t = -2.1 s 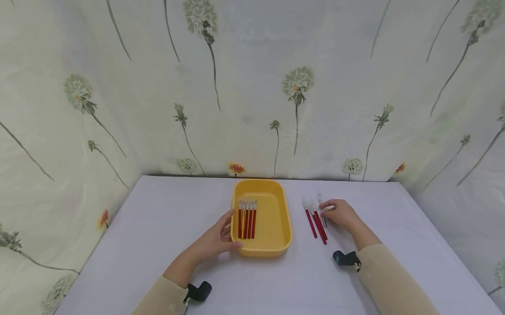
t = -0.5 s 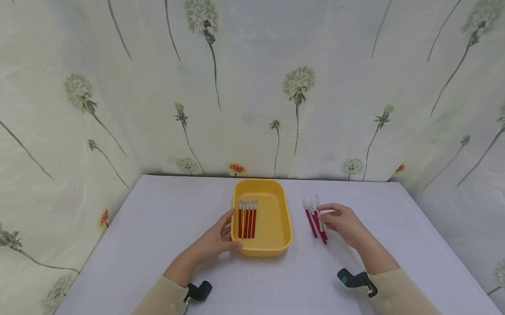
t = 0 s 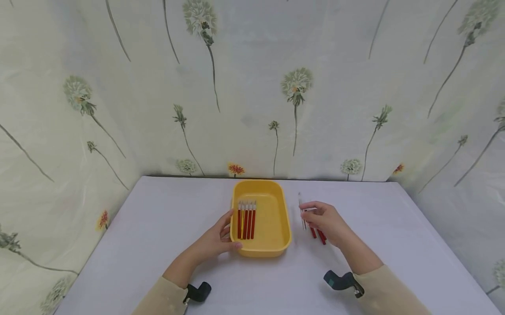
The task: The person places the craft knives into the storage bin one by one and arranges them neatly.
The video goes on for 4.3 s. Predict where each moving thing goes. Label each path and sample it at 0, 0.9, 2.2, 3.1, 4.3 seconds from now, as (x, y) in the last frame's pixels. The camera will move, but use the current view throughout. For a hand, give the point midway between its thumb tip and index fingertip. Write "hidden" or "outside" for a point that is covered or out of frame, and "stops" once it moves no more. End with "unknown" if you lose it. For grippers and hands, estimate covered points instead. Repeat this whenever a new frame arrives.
silver craft knife: (302, 211) (273, 206) (256, 217) stops
right hand: (308, 208) (280, 206) (265, 213) (265, 216) (271, 207)

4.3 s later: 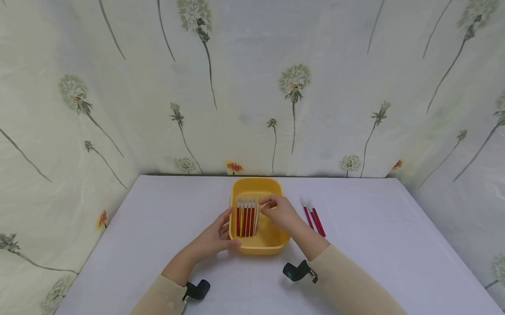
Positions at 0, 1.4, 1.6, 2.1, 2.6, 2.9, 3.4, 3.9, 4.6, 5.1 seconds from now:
red craft knife: (318, 218) (318, 218) (318, 218) (318, 219) (320, 219) (320, 218) (321, 218) (323, 218) (316, 214) (302, 210)
right hand: (270, 206) (317, 208) (319, 209) (322, 211) (324, 213) (325, 214) (326, 213) (327, 213) (321, 204) (308, 199)

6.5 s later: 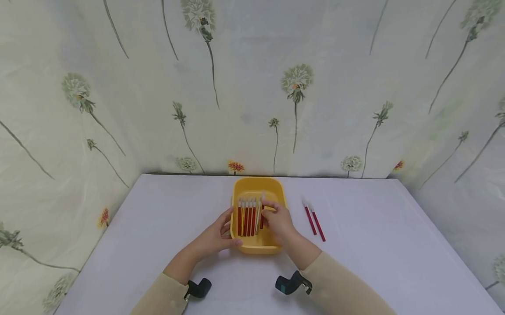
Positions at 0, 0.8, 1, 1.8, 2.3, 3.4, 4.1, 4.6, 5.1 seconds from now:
red craft knife: (263, 211) (263, 214) (262, 214) (262, 214) (264, 214) (272, 218) stops
right hand: (271, 204) (272, 207) (272, 207) (271, 206) (271, 207) (277, 198) (300, 201) (312, 206) (321, 210)

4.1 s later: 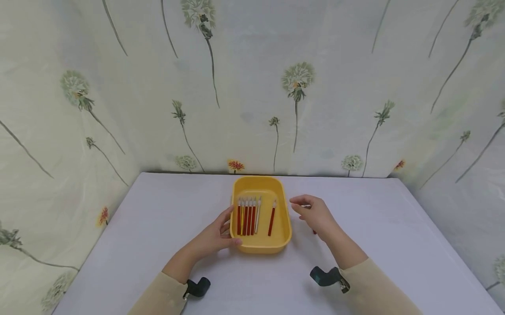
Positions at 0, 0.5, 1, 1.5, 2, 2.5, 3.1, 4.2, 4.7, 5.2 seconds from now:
red craft knife: (317, 222) (317, 222) (317, 222) (317, 222) (318, 222) (319, 222) (320, 220) (315, 211) (303, 209) (288, 207)
right hand: (300, 200) (313, 205) (321, 209) (322, 215) (322, 216) (323, 216) (324, 214) (321, 203) (310, 199) (295, 198)

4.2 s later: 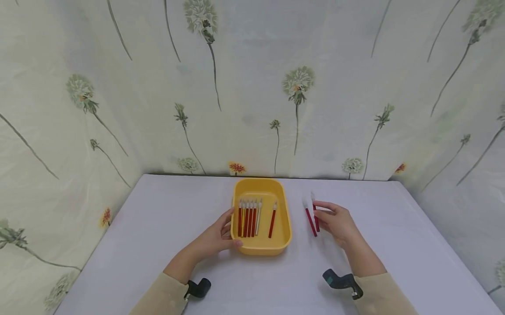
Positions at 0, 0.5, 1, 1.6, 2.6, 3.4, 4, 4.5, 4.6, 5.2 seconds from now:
red craft knife: (316, 213) (304, 210) (288, 209) (275, 206) (261, 215) (262, 215) (263, 216) (261, 218) (265, 220) (271, 220)
right hand: (321, 205) (310, 201) (296, 200) (282, 200) (270, 207) (271, 207) (272, 208) (271, 207) (272, 208) (272, 203)

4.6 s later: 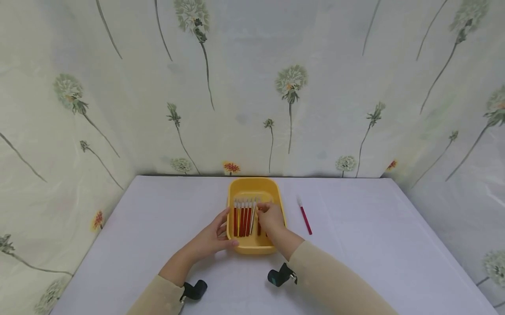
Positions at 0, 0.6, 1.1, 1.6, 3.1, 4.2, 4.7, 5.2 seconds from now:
right hand: (267, 207) (267, 202) (276, 197) (293, 196) (309, 209) stops

